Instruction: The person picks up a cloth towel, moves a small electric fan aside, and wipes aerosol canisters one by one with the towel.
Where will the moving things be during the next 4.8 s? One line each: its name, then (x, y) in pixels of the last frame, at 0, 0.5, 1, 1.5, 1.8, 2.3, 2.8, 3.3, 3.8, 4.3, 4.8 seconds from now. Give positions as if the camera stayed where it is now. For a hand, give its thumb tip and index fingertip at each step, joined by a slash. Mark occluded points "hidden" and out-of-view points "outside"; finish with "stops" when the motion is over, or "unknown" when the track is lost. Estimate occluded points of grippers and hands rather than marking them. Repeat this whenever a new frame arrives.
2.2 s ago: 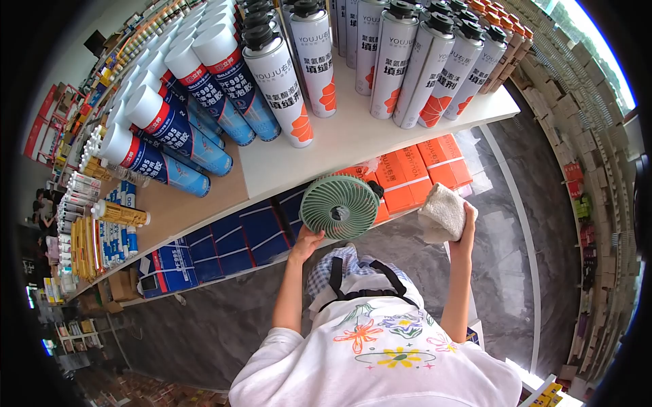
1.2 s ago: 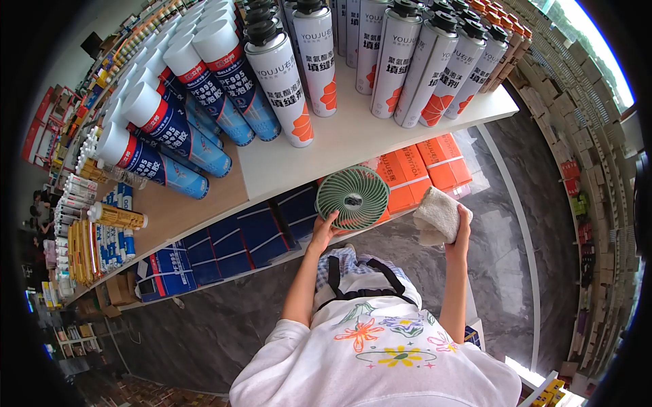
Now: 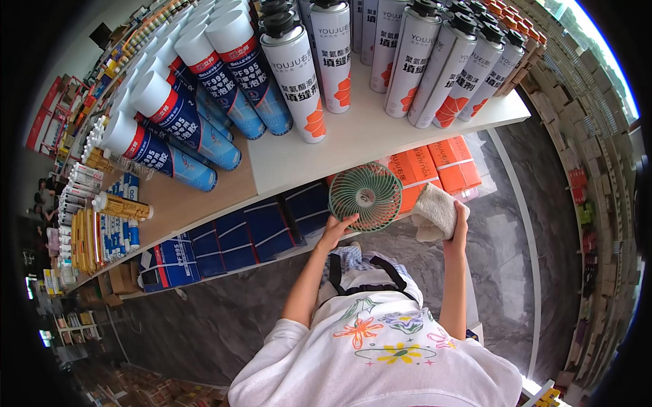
small green electric fan: (365, 197) (367, 200) (371, 198) (373, 198) (376, 199) (368, 201) (370, 201) (367, 198) (358, 198) (365, 196) (382, 207)
off-white cloth towel: (433, 213) (431, 211) (427, 205) (433, 206) (435, 206) (424, 202) (426, 203) (425, 202) (428, 205) (431, 205) (453, 211)
left hand: (356, 217)/(353, 208) (358, 219)/(356, 212) (364, 219)/(359, 213) (365, 216)/(358, 210) (366, 217)/(357, 209) (357, 218)/(347, 205) (359, 217)/(347, 200) (360, 215)/(347, 200) (350, 217)/(335, 204) (340, 199)/(337, 188) (353, 208)/(353, 196)
right hand: (458, 203)/(450, 201) (456, 202)/(448, 199) (452, 194)/(444, 194) (457, 197)/(448, 195) (459, 197)/(451, 195) (447, 191)/(439, 191) (448, 191)/(440, 192) (448, 191)/(440, 191) (451, 193)/(443, 193) (453, 195)/(445, 195) (476, 204)/(467, 203)

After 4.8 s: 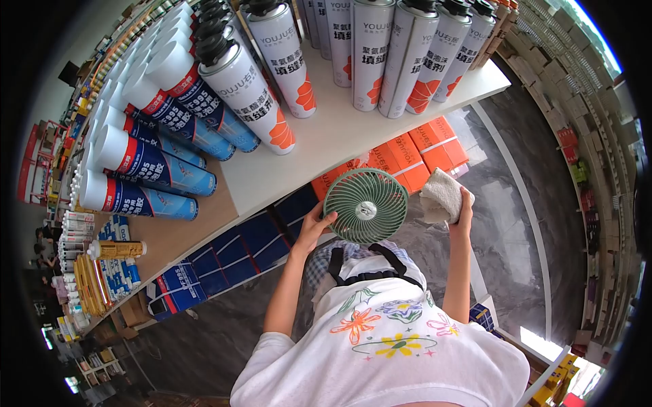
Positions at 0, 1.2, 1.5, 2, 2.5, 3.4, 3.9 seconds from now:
small green electric fan: (366, 207) (439, 159) (437, 159) (437, 161) (429, 164) stops
off-white cloth towel: (441, 197) (470, 189) (468, 198) stops
left hand: (336, 213)/(335, 199) (395, 172)/(393, 165) (394, 174)/(392, 166) (395, 169)/(393, 169) (390, 169)/(386, 164) (399, 169)/(384, 156) (400, 176)/(389, 159)
right hand: (463, 188)/(455, 187) (482, 179)/(483, 185) (480, 188)/(482, 194) stops

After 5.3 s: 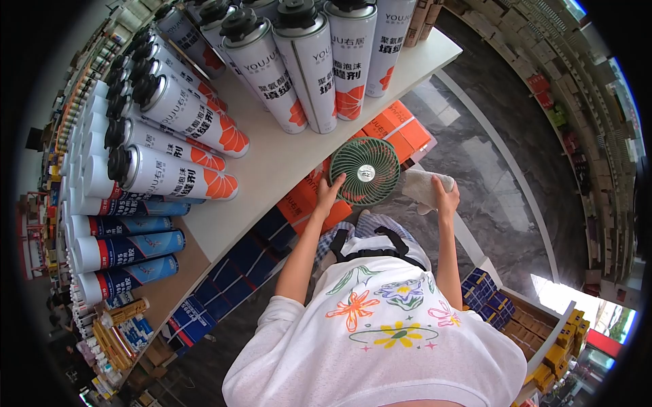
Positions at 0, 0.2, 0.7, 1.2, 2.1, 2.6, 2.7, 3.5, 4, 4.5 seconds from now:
off-white cloth towel: (423, 189) (423, 189) (427, 186) (429, 176) (344, 165) (255, 140) (246, 138) (224, 131) (174, 70) (187, 31)
left hand: (342, 173)/(339, 169) (343, 173)/(340, 170) (338, 173)/(331, 166) (336, 193)/(328, 184) (351, 192)/(332, 130) (267, 152)/(248, 125) (250, 155)/(239, 125) (209, 150)/(208, 90) (164, 71)/(166, 53) (96, 42)/(122, 36)
right hand: (434, 176)/(441, 180) (435, 175)/(441, 180) (439, 173)/(444, 177) (445, 163)/(445, 165) (346, 171)/(342, 138) (299, 142)/(298, 72) (286, 145)/(285, 96) (256, 142)/(255, 87) (180, 45)/(171, 32) outside/(186, 12)

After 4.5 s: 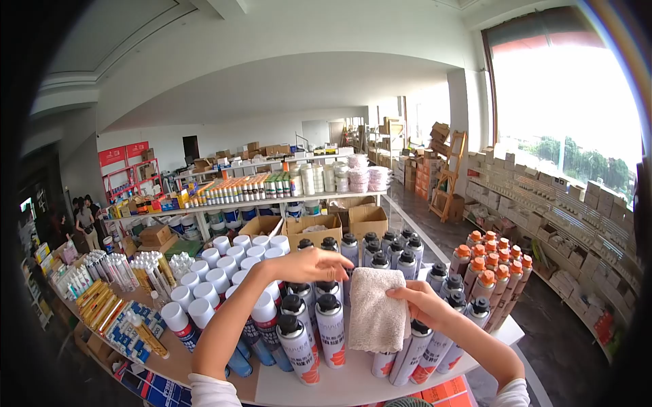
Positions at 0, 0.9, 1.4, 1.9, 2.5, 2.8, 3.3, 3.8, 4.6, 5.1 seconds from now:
off-white cloth towel: (378, 309) (382, 288) (386, 289) (400, 294) (426, 296) (441, 299) (438, 350) (420, 382) (397, 389) (378, 391)
white aerosol canister with black cap: (349, 259) (350, 269) (351, 273) (352, 276) (358, 218) (363, 228) (353, 331) (350, 366) (334, 356) (329, 360)
left hand: (345, 277)/(347, 273) (355, 260)/(350, 238) (357, 264)/(352, 241) (357, 268)/(352, 245) (360, 195)/(349, 165) (368, 187)/(354, 149) (360, 316)/(359, 279) (356, 363)/(345, 326) (340, 347)/(330, 314) (330, 362)/(325, 335)
right hand: (387, 292)/(380, 293) (386, 267)/(384, 278) (390, 269)/(390, 277) (409, 276)/(407, 282) (438, 273)/(434, 280) (457, 274)/(443, 278) (450, 325)/(434, 328) (431, 361)/(422, 358) (407, 369)/(399, 365) (390, 374)/(383, 364)

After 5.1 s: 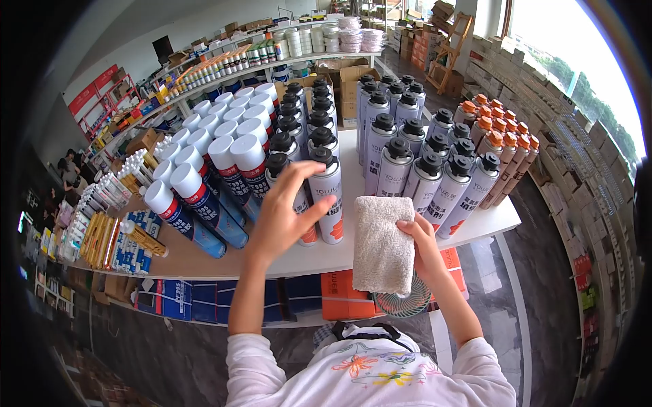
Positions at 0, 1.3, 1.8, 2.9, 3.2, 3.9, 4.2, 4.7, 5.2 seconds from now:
off-white cloth towel: (384, 245) (281, 257) (278, 219) (349, 187) (368, 188) (362, 189) (351, 189) (330, 200) (360, 191)
white aerosol canister with black cap: (328, 198) (322, 198) (339, 219) (357, 225) (356, 227) (356, 230) (356, 222) (358, 218) (358, 230)
left hand: (330, 201)/(322, 165) (278, 255)/(265, 239) (280, 226)/(251, 204) (356, 211)/(348, 187) (369, 203)/(372, 178) (360, 214)/(368, 192) (369, 185)/(365, 166) (339, 196)/(325, 189) (354, 216)/(368, 193)
right hand: (399, 223)/(388, 211) (311, 187)/(337, 157) (328, 208)/(351, 176) (341, 225)/(364, 189) stops

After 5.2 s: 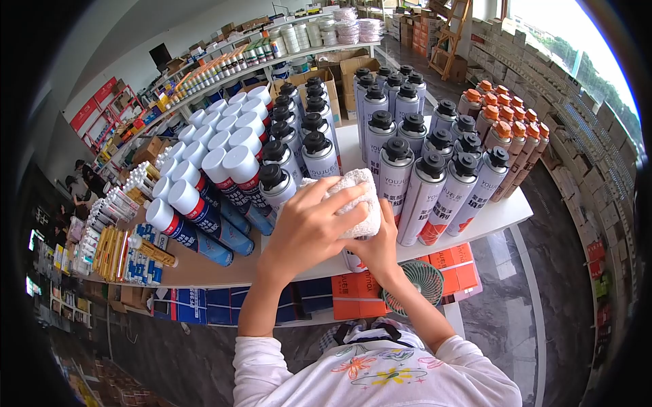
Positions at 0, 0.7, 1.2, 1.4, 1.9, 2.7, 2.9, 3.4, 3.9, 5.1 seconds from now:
off-white cloth towel: (354, 203) (330, 200) (327, 215) (341, 206) (356, 208) (301, 223) (315, 230) (315, 230) (305, 234) (316, 235)
white aerosol canister with black cap: (356, 242) (353, 231) (356, 229) (355, 245) (358, 242) (351, 230) (354, 229) (353, 230) (347, 225) (343, 227)
left hand: (349, 230)/(361, 207) (348, 188)/(339, 175) (339, 213)/(321, 201) (346, 225)/(336, 206) (368, 194)/(365, 174) (304, 214)/(289, 189) (330, 240)/(325, 212) (323, 239)/(325, 216) (307, 227)/(305, 201) (324, 242)/(317, 215)
right hand: (338, 237)/(359, 198) (335, 233)/(359, 194) (338, 234)/(360, 195) (337, 233)/(360, 194) (334, 234)/(360, 195) (333, 230)/(359, 193) (336, 234)/(358, 196) (336, 233)/(360, 196) (332, 223)/(358, 190) (321, 239)/(349, 206)

